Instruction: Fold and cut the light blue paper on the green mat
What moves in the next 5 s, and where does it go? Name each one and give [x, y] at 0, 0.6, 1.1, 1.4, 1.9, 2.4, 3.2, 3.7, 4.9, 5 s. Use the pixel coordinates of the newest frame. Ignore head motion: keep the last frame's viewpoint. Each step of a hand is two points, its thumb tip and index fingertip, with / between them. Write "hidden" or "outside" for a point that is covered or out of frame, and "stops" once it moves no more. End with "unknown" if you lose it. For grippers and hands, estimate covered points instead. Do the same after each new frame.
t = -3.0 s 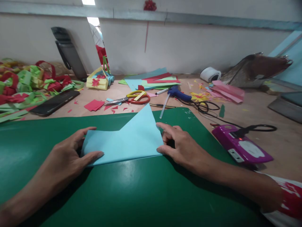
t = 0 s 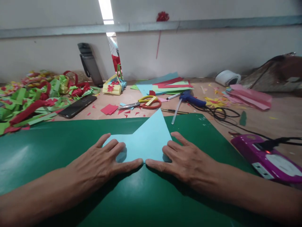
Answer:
light blue paper sheet: [144, 142] [144, 142] [145, 144] [147, 145] [146, 147] [147, 147] [147, 147] hidden [148, 136] [149, 136]
left hand: [115, 157]/[144, 161] [120, 161]/[145, 164] [116, 163]/[140, 165] [102, 166]/[129, 166] [81, 172]/[106, 167] outside/[105, 181] unknown
right hand: [167, 165]/[146, 161] [167, 166]/[144, 163] [175, 170]/[153, 166] [194, 170]/[165, 166] [216, 174]/[179, 164] outside/[186, 172] [217, 202]/[191, 186] [187, 170]/[180, 144] [161, 169]/[150, 144] [164, 184]/[147, 156]

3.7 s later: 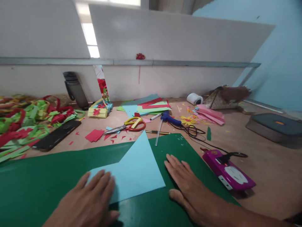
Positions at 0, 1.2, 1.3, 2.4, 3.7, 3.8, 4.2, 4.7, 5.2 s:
light blue paper sheet: hidden [133, 163] [134, 163] [133, 172] [139, 159] [139, 159] [139, 159] [139, 159] [134, 172]
slim metal craft knife: [158, 132] [158, 132] [158, 132] [158, 132] [157, 132] [156, 132] [158, 127] [180, 120] [158, 145]
right hand: [169, 193]/[162, 165] [146, 197]/[136, 171] [149, 215]/[133, 185] [172, 211]/[157, 189] [160, 126]/[162, 130] [158, 130]/[158, 128] [157, 119]/[157, 117] [186, 129]/[193, 134] [162, 157]/[164, 162]

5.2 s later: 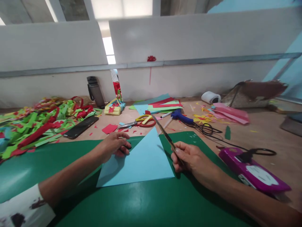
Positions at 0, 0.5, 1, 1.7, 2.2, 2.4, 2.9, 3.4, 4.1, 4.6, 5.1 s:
light blue paper sheet: [144, 163] [143, 162] [145, 166] [145, 169] [142, 168] [138, 164] [143, 164] [144, 163] [147, 165] stops
slim metal craft knife: [168, 137] [165, 136] [169, 136] [170, 142] [168, 147] [170, 152] [179, 168] [183, 171] [183, 178] [185, 181] [185, 182]
left hand: [130, 141]/[129, 139] [135, 158]/[131, 150] [134, 159]/[128, 156] [135, 188]/[133, 160] [132, 166]/[125, 166] [128, 160]/[120, 159] [134, 157]/[138, 151] [134, 155]/[138, 154] [141, 163]/[156, 159] stops
right hand: [171, 146]/[173, 154] [170, 148]/[171, 154] [176, 144]/[180, 153] [180, 151]/[177, 148] [176, 152]/[175, 153] [179, 153]/[178, 157] [191, 171]/[181, 167] [195, 174]/[185, 170] [203, 186]/[187, 176] [203, 190]/[189, 182] [204, 190]/[190, 184]

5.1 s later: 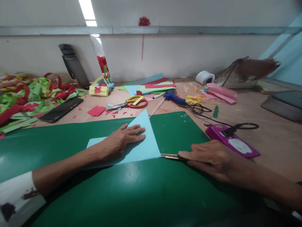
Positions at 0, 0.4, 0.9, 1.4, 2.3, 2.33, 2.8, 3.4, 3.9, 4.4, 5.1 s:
slim metal craft knife: [173, 156] [173, 157] [171, 158] [169, 158] [166, 158] [167, 158] [163, 158] [160, 159] [152, 160] [146, 162] [139, 162]
right hand: [190, 162]/[179, 158] [189, 162]/[177, 158] [186, 163]/[175, 159] [186, 162]/[174, 158] stops

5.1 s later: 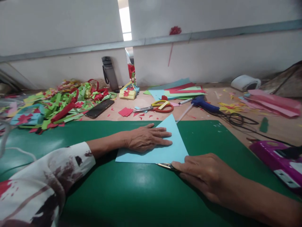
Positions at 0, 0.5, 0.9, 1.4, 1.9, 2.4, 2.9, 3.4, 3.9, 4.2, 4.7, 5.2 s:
slim metal craft knife: [169, 166] [166, 168] [152, 166] [141, 165] [130, 164] [122, 164] [122, 164] [157, 141] [192, 116] [208, 128] stops
left hand: [155, 145]/[172, 144] [154, 146]/[171, 144] [155, 146]/[170, 144] [154, 145]/[170, 143] [153, 145]/[170, 143] [152, 144]/[170, 142] [152, 144]/[170, 142] [155, 147]/[172, 144] [161, 137]/[163, 123] [161, 141]/[157, 135] [163, 146]/[158, 136] [169, 162]/[161, 142]
right hand: [182, 173]/[175, 172] [182, 174]/[174, 171] [169, 172]/[164, 173] [157, 171]/[150, 170] [147, 170]/[141, 167] [142, 169]/[136, 167] [142, 170]/[137, 170] [178, 153]/[165, 143] [185, 134]/[181, 129] [175, 148]/[174, 133] [177, 149]/[179, 143] [178, 148]/[178, 141]

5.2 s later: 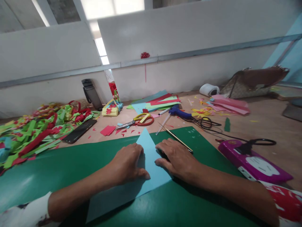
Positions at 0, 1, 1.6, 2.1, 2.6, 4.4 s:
light blue paper sheet: [144, 169] [145, 179] [140, 174] [143, 188] [142, 182] [144, 150]
light blue paper strip: hidden [123, 174] [80, 146] [94, 143] stops
left hand: [149, 179]/[142, 158] [139, 156]/[139, 149] [122, 132]/[122, 124] [147, 163]/[149, 162] [146, 158]/[149, 157] [120, 129]/[116, 135]
right hand: [157, 161]/[157, 154] [156, 150]/[153, 142] [160, 154]/[154, 148] [182, 193]/[175, 181] [174, 175]/[178, 184] [165, 137]/[165, 125]

